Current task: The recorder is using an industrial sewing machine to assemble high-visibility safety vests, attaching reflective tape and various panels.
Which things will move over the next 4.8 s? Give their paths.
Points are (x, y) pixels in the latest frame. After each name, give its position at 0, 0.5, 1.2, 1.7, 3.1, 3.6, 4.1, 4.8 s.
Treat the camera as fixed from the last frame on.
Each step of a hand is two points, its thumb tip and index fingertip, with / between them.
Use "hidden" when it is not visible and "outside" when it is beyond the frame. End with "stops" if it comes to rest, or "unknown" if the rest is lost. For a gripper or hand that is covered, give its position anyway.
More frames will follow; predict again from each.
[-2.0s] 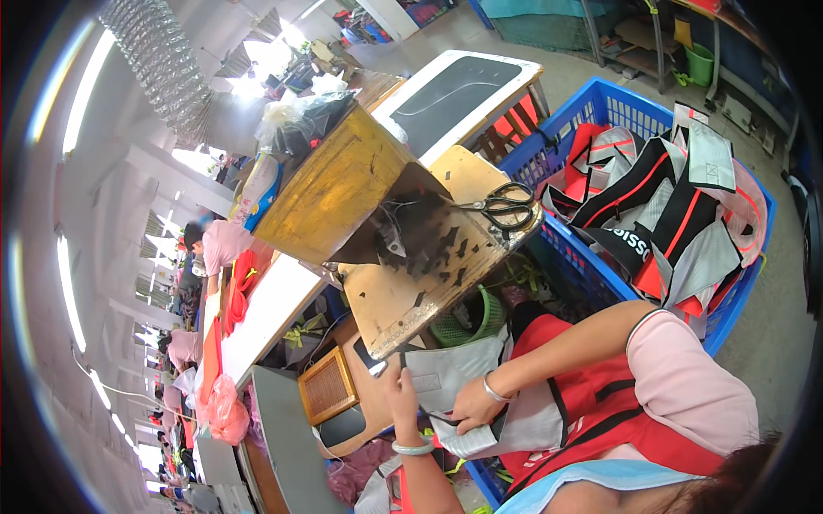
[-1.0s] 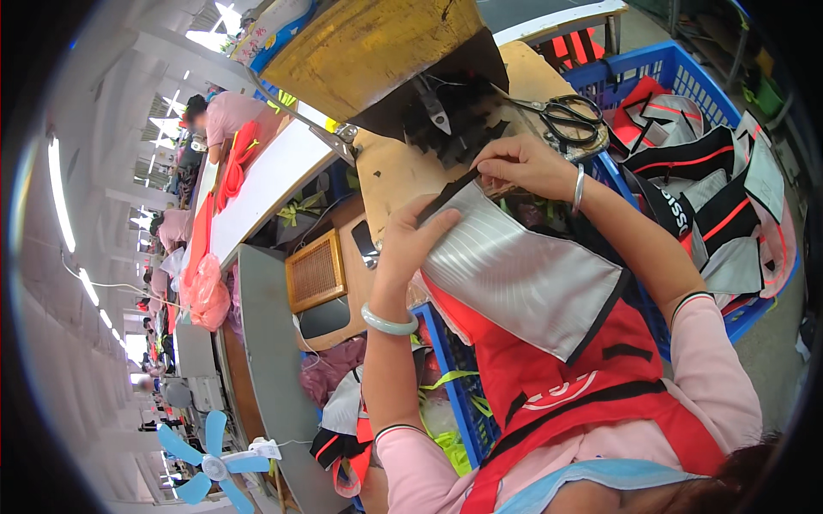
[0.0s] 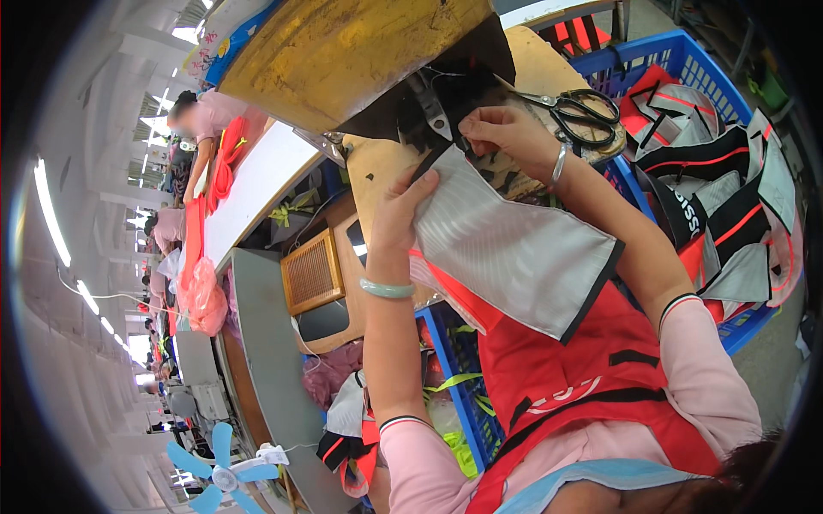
gray fabric strip with orange stripe: (508, 251) (528, 266) (559, 284) (528, 251) (688, 294) (774, 195) (720, 120) (724, 133)
left hand: (431, 175)/(436, 165) (457, 208)/(461, 212) (498, 252)/(493, 235) (456, 190)/(455, 191) (478, 309)/(482, 298) (692, 254)/(689, 241) (476, 348)/(476, 343) (409, 362)/(401, 355)
right hand: (462, 124)/(463, 136) (516, 179)/(511, 167) (540, 228)/(538, 218) (495, 161)/(498, 155) unknown

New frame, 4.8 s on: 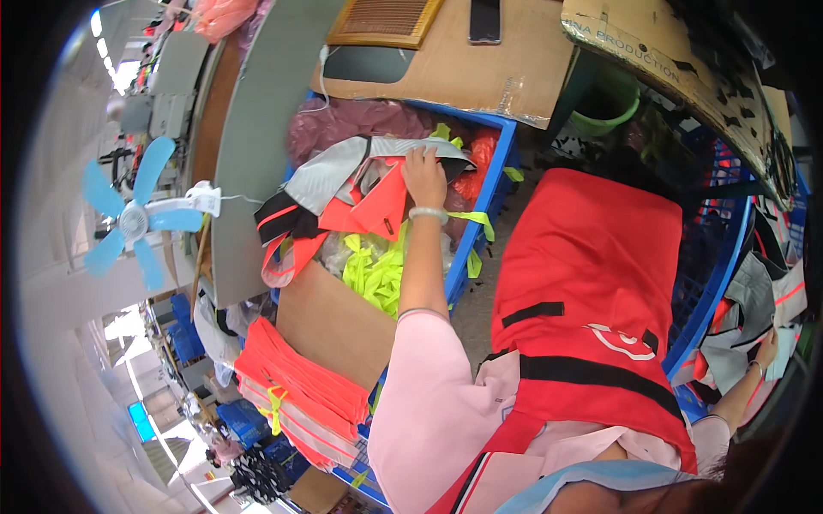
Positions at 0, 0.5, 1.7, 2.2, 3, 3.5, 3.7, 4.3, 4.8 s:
gray, orange and black vest panel with lettering: (354, 193) (339, 182) hidden hidden (798, 180) (777, 163) (778, 169) hidden hidden
left hand: (435, 163)/(433, 151) (393, 153)/(396, 137) unknown
right hand: (770, 327)/(772, 325) (782, 366)/(785, 362) (750, 225)/(746, 202) (781, 156)/(770, 126) (745, 67)/(734, 69) (750, 59)/(738, 59) (751, 59)/(738, 55) (729, 143)/(714, 113) (776, 230)/(789, 207)

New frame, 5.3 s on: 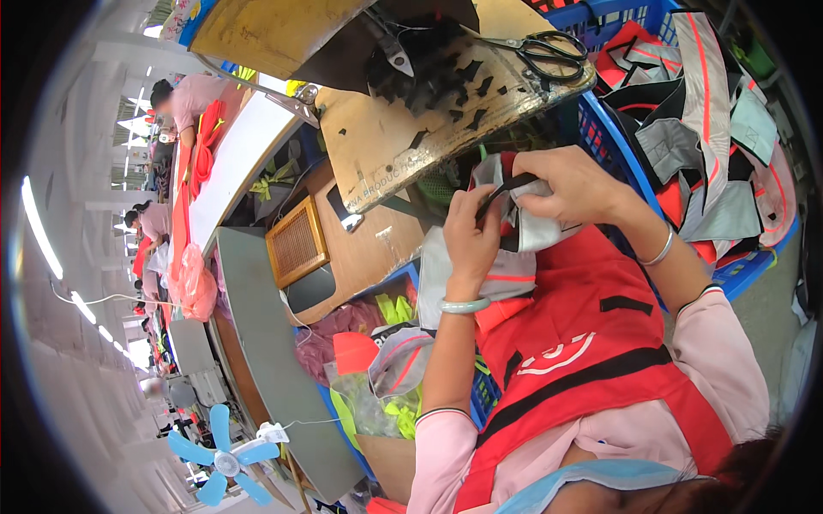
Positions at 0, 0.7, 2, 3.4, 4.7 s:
gray, orange and black vest panel with lettering: (514, 231) (465, 180) (483, 209) (532, 267) (473, 215)
left hand: (493, 203)/(490, 188) (417, 119)/(419, 128) (440, 146)/(436, 145) (453, 193)/(450, 185) (395, 106)/(402, 115)
right hand: (527, 201)/(523, 177) (455, 106)/(455, 95) (520, 179)/(510, 165) (510, 208)/(517, 178) (439, 91)/(446, 85)

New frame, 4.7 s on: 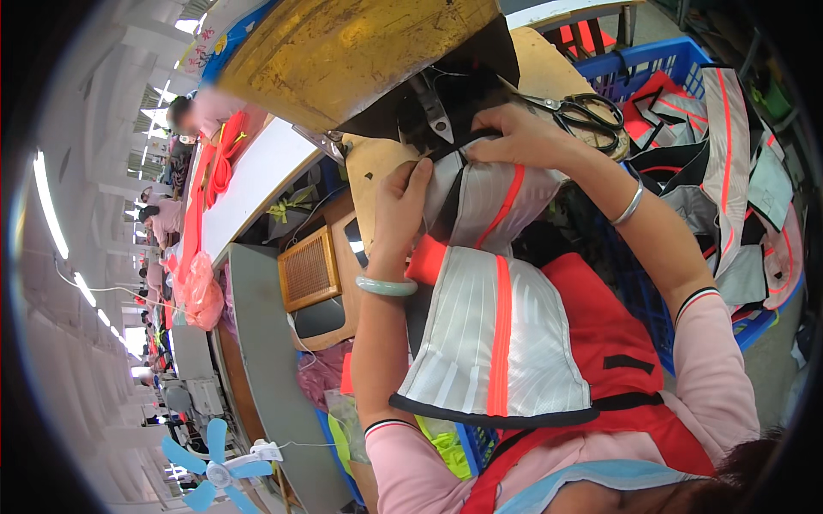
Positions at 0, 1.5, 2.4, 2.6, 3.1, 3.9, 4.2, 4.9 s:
gray, orange and black vest panel with lettering: (495, 283) (564, 329) (574, 323) (575, 309) (532, 278) (513, 238) (509, 235) (551, 292)
gray, orange and black vest panel: (398, 409) (398, 409) (398, 409) (398, 409) hidden hidden hidden (415, 324)
left hand: (427, 163)/(432, 170) (553, 275)/(552, 258) (549, 304)/(538, 292) (549, 285)/(543, 274) (463, 222)/(457, 211) (431, 172)/(436, 171) (427, 167)/(434, 164) (459, 310)/(450, 302)
right hand: (474, 154)/(480, 145) (566, 291)/(563, 279) (582, 282)/(579, 273) (580, 265)/(579, 259) (517, 188)/(518, 180) (473, 141)/(477, 137) (470, 136)/(473, 135) (682, 216)/(679, 220)

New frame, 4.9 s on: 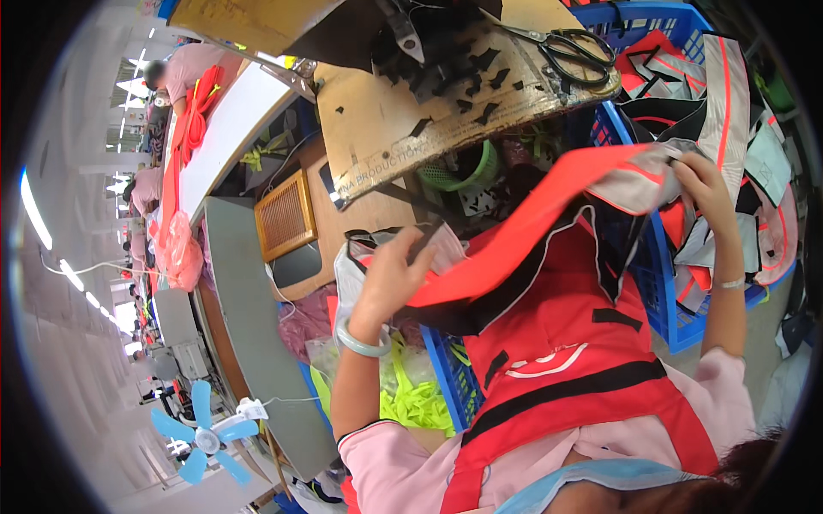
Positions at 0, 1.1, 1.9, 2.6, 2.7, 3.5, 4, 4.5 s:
gray, orange and black vest panel with lettering: (534, 231) (559, 283) (546, 298) (472, 369) (478, 358) (558, 313) (516, 340) (544, 245)
gray, orange and black vest panel: (386, 263) (448, 333) (418, 345) (360, 416) (370, 395) (413, 352) (393, 380) (390, 291)
left hand: (434, 249)/(424, 240) (483, 296)/(484, 272) (453, 309)/(450, 303) (474, 417)/(468, 411) (411, 401)/(404, 398) (520, 345)/(547, 304) (464, 298)/(457, 292) (433, 178)/(430, 172)
right hand: (677, 167)/(673, 171) (533, 296)/(534, 272) (553, 343)/(552, 328) (455, 315)/(458, 306) (475, 335)/(481, 330) (553, 334)/(547, 322) (518, 269)/(515, 256) (504, 153)/(507, 143)

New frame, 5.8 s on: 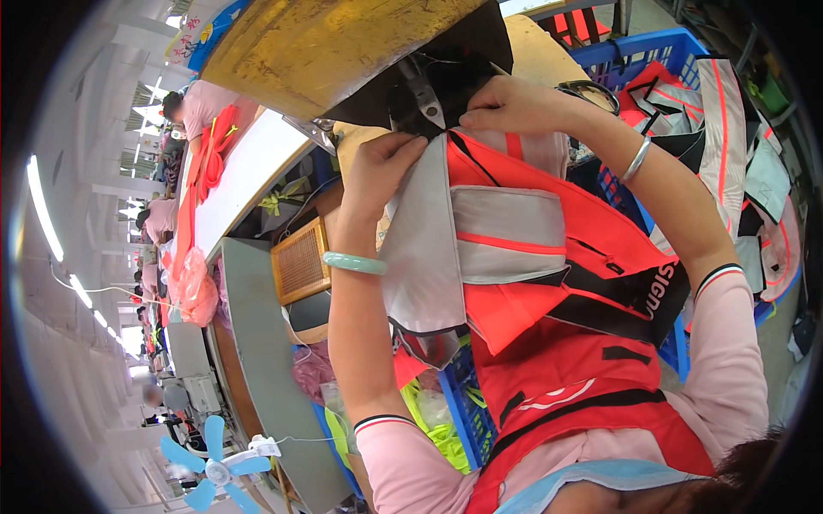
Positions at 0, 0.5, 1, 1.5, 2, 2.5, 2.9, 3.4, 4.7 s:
gray, orange and black vest panel with lettering: (540, 244) (705, 271) (721, 199) (713, 199) (710, 249) (710, 249) (710, 218) (743, 202) (744, 223)
gray, orange and black vest panel: (422, 257) (464, 335) (509, 344) (531, 332) (496, 338) (540, 370) (563, 346) (567, 322) (492, 257)
left hand: (420, 142)/(424, 144) (422, 336)/(421, 330) (463, 337)/(464, 331) (492, 333)/(491, 324) (622, 301)/(620, 292) (530, 362)/(538, 340) (546, 341)/(558, 325) (528, 304)/(538, 286) (463, 179)/(460, 178)
right hand: (465, 121)/(476, 121) (749, 251)/(740, 228) unknown

